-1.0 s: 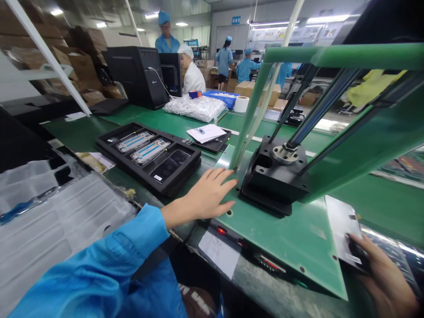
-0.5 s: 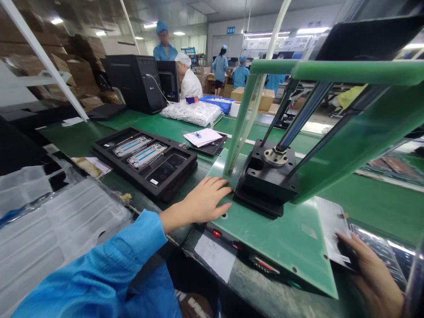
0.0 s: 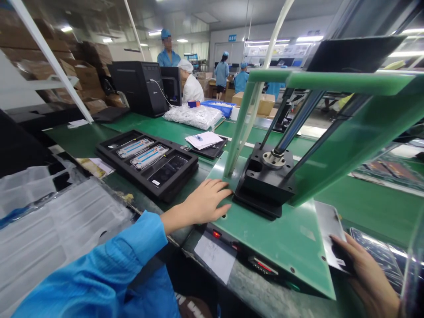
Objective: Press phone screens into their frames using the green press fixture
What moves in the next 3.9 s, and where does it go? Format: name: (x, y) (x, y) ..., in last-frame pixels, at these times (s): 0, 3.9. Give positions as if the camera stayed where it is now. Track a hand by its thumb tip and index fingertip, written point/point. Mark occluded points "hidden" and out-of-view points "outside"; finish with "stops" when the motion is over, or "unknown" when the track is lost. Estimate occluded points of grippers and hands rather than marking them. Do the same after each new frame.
phone with glossy screen and white label: (331, 235) (361, 249)
black-screen phone with silver edge: (167, 171) (175, 198)
left hand: (229, 207)/(232, 194) (170, 217)/(178, 202)
right hand: (323, 240)/(328, 231) (262, 196)/(264, 193)

